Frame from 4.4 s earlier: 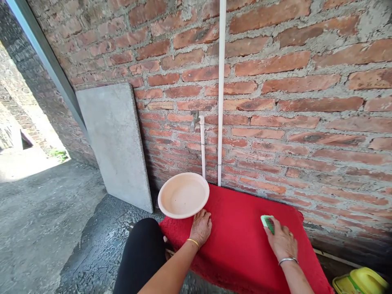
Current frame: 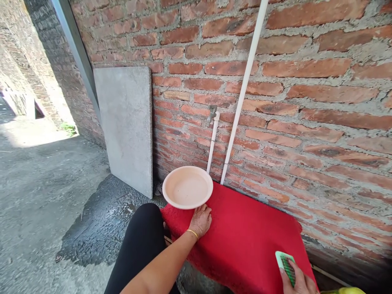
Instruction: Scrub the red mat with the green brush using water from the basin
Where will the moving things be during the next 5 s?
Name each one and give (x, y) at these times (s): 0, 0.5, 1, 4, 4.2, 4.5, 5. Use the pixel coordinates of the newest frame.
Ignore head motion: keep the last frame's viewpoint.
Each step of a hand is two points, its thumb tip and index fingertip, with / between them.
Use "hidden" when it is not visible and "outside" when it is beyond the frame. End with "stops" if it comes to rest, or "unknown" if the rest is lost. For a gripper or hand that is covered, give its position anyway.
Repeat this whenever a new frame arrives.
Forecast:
green scrub brush: (286, 268) (237, 254) (271, 252) hidden (237, 243) (240, 244) (220, 236)
right hand: (283, 268)/(291, 260) (235, 260)/(234, 246) (269, 256)/(267, 243) unknown

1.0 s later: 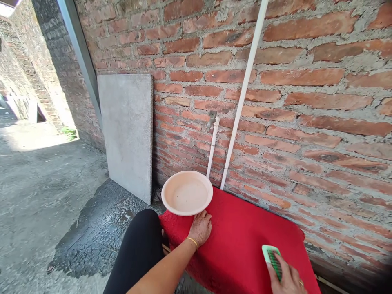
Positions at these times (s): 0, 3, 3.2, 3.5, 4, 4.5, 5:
green scrub brush: (273, 261) hidden (238, 252) (241, 253) (221, 244) (227, 234) (245, 236)

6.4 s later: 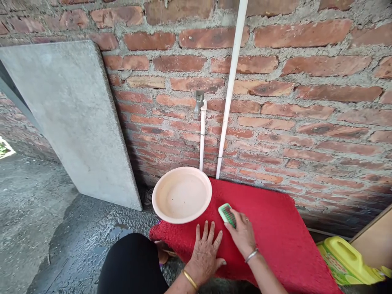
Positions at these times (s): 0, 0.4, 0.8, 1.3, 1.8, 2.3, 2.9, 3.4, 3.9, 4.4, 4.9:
green scrub brush: (227, 216) (229, 205) (220, 202) (284, 214) (223, 197) (282, 206) (219, 186) (298, 209) (230, 204) (242, 208) (238, 217)
left hand: (222, 261)/(222, 230) (224, 261)/(223, 235) (224, 261)/(222, 237) (223, 256)/(221, 237) (220, 260)/(221, 238) (219, 256)/(222, 239) (219, 258)/(222, 240) (220, 255)/(221, 238) (223, 255)/(222, 236) (222, 257)/(222, 237) (209, 253)/(211, 234)
right hand: (228, 221)/(228, 210) (228, 208)/(231, 200) (222, 207)/(222, 198) (283, 214)/(292, 212) (224, 202)/(224, 194) (280, 206)/(287, 204) (220, 190)/(219, 183) (296, 207)/(304, 207) (231, 207)/(232, 201) (242, 211)/(243, 205) (237, 221)/(238, 214)

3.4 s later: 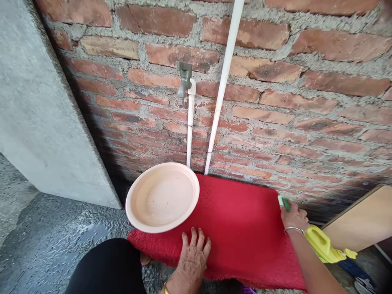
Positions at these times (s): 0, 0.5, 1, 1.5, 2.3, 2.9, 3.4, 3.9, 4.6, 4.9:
green scrub brush: (285, 204) (219, 202) (231, 206) (227, 216) (254, 226) (216, 224) (209, 212) (216, 215) (227, 228) (207, 222)
left hand: (207, 257)/(208, 239) (210, 257)/(209, 238) (209, 260)/(210, 239) (195, 257)/(198, 236) (180, 239)/(185, 229) stops
right hand: (283, 203)/(290, 202) (221, 205)/(222, 199) (232, 209)/(233, 202) (226, 220)/(227, 212) (254, 228)/(257, 222) (216, 229)/(216, 220) (210, 217)/(210, 209) (216, 220)/(217, 210) (227, 236)/(228, 226) (208, 228)/(208, 219)

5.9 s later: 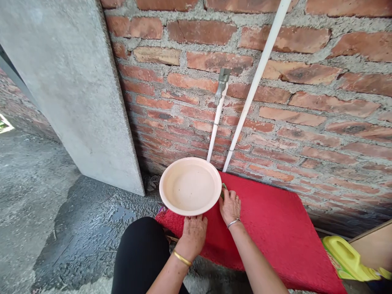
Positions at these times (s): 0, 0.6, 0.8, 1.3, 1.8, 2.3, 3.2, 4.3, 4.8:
green scrub brush: (223, 190) (274, 208) (297, 227) (246, 229) (323, 258) (331, 258) hidden (278, 192) (226, 181)
left hand: (202, 227)/(205, 218) (214, 226)/(217, 221) (216, 221)/(218, 213) (213, 216)/(215, 210) (211, 214)/(212, 209) (209, 214)/(210, 208) (210, 217)/(211, 211) (212, 217)/(216, 211) (212, 217)/(216, 211)
right hand: (221, 196)/(223, 189) (275, 211)/(278, 208) (296, 228)/(300, 225) (251, 240)/(246, 229) (324, 259)/(322, 253) (333, 255)/(332, 254) unknown

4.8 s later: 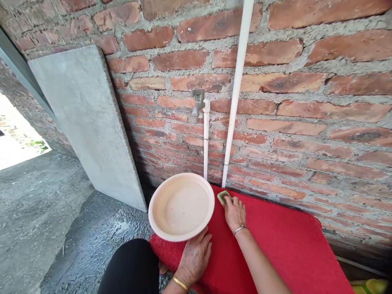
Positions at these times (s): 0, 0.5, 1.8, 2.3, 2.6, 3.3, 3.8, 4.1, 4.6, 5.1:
green scrub brush: (224, 198) (224, 191) (270, 212) (332, 256) (278, 241) (311, 253) (290, 250) (234, 269) (340, 268) (288, 268)
right hand: (226, 204)/(223, 198) (227, 196)/(225, 190) (274, 218)/(272, 209) (335, 259)/(332, 252) (288, 253)/(279, 240) (320, 263)/(316, 251) (297, 259)/(290, 247) (246, 280)/(233, 265) (338, 269)/(339, 261) (298, 281)/(289, 262)

